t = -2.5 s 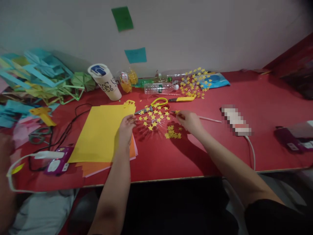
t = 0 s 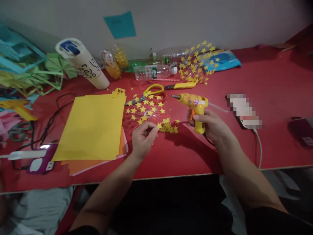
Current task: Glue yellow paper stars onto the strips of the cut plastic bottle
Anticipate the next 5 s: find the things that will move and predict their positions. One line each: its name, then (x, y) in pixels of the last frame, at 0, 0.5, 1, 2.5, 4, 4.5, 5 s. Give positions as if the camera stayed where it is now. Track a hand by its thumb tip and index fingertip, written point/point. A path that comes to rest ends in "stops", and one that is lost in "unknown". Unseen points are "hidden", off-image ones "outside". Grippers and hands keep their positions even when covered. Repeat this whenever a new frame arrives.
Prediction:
yellow hot glue gun: (195, 102) (187, 123) (185, 126) (185, 127) (179, 104) stops
small yellow paper star: (159, 126) (152, 123) (154, 123) (154, 123) (165, 134) (162, 119) (162, 118)
left hand: (157, 128)/(157, 133) (148, 125)/(150, 130) (149, 126)/(152, 131) (149, 126)/(152, 130) (161, 136)/(160, 140) (153, 120)/(153, 115) (153, 117)/(156, 116)
right hand: (192, 116)/(190, 113) (183, 135)/(177, 132) (179, 137)/(178, 137) (177, 137)/(176, 136) (167, 135)/(165, 135) (164, 117)/(165, 121) (161, 117)/(163, 121)

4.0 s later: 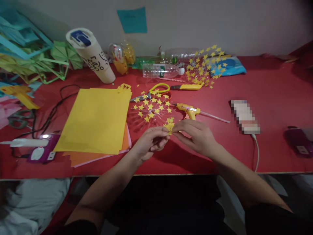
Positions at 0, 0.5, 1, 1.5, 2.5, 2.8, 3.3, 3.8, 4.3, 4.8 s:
small yellow paper star: (170, 133) (168, 118) (167, 116) (167, 115) (166, 115) (165, 115) (162, 116) stops
left hand: (168, 134)/(167, 138) (160, 118)/(161, 114) (160, 115)/(163, 114) (157, 118)/(164, 116) (157, 118)/(162, 117) (158, 117)/(162, 117) (157, 116)/(160, 117) (156, 116)/(160, 118) (159, 118)/(159, 117) (155, 120)/(155, 117)
right hand: (174, 133)/(172, 133) (171, 116)/(172, 120) (168, 116)/(169, 120) (167, 116)/(167, 118) (166, 115)/(166, 117) (166, 115)/(165, 116) (165, 117)/(163, 119) (166, 117)/(163, 115) (176, 106)/(172, 106) (177, 120)/(178, 122)

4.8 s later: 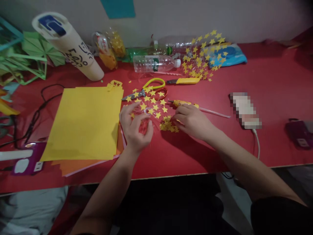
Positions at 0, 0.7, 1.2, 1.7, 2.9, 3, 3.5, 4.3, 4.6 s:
yellow hot glue gun: (186, 105) (186, 105) (186, 105) (186, 105) (199, 132) stops
small yellow paper star: hidden (175, 123) (172, 134) (165, 131) (157, 123) stops
left hand: (150, 121)/(150, 119) (154, 131)/(157, 132) (173, 135)/(169, 141) (164, 132)/(165, 139) (153, 127)/(155, 133) stops
right hand: (174, 119)/(175, 121) (175, 120)/(176, 122) (177, 138)/(175, 139) (189, 112)/(193, 114) (186, 140)/(176, 133) stops

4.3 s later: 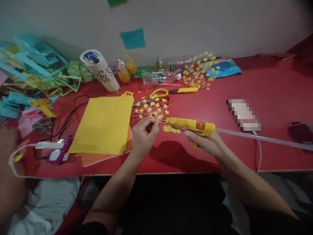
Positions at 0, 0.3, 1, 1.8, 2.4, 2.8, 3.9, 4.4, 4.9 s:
yellow hot glue gun: (192, 126) (192, 127) (194, 106) (189, 108) stops
small yellow paper star: (160, 121) (160, 120) (161, 124) (166, 130) (162, 125) (159, 124) (157, 122) stops
left hand: (156, 122)/(159, 128) (156, 122)/(158, 127) (158, 126)/(160, 131) (164, 131)/(163, 136) (152, 124)/(152, 119) (151, 121)/(153, 120) (150, 124)/(154, 121) stops
right hand: (180, 131)/(174, 128) (180, 132)/(175, 128) (191, 112)/(192, 115) (169, 130)/(166, 130) (165, 123)/(164, 126) (159, 123)/(159, 125) (158, 121)/(159, 124) stops

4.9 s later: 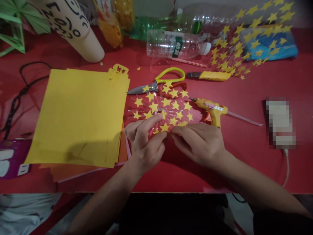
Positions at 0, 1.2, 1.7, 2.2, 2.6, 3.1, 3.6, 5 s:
small yellow paper star: (170, 131) (166, 131) (166, 130) (167, 130) (167, 130) (167, 130) (164, 127) hidden
left hand: (158, 133)/(166, 136) (159, 129)/(162, 131) (160, 129)/(162, 130) (159, 135)/(165, 130) (129, 127)/(133, 124) (116, 113)/(119, 112) (122, 115)/(126, 115) (144, 123)/(139, 121)
right hand: (175, 132)/(173, 136) (175, 142)/(169, 134) (177, 141)/(170, 133) (187, 138)/(179, 134) (217, 109)/(203, 112) (208, 120)/(203, 123) (188, 120)/(184, 117) (173, 114)/(173, 117)

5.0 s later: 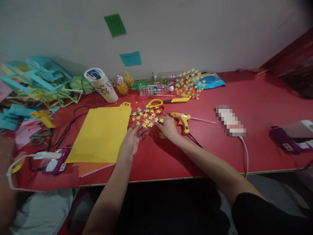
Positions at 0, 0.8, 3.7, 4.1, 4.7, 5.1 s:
cut clear plastic bottle with yellow stars: (147, 119) (148, 109) (146, 115) (143, 112) (144, 107) (142, 101)
left hand: (139, 126)/(137, 127) (150, 123)/(142, 118) unknown
right hand: (157, 122)/(158, 124) (159, 112)/(159, 114) (161, 117)/(169, 127) (163, 115)/(164, 119) (166, 110)/(165, 113) (166, 113)/(162, 112)

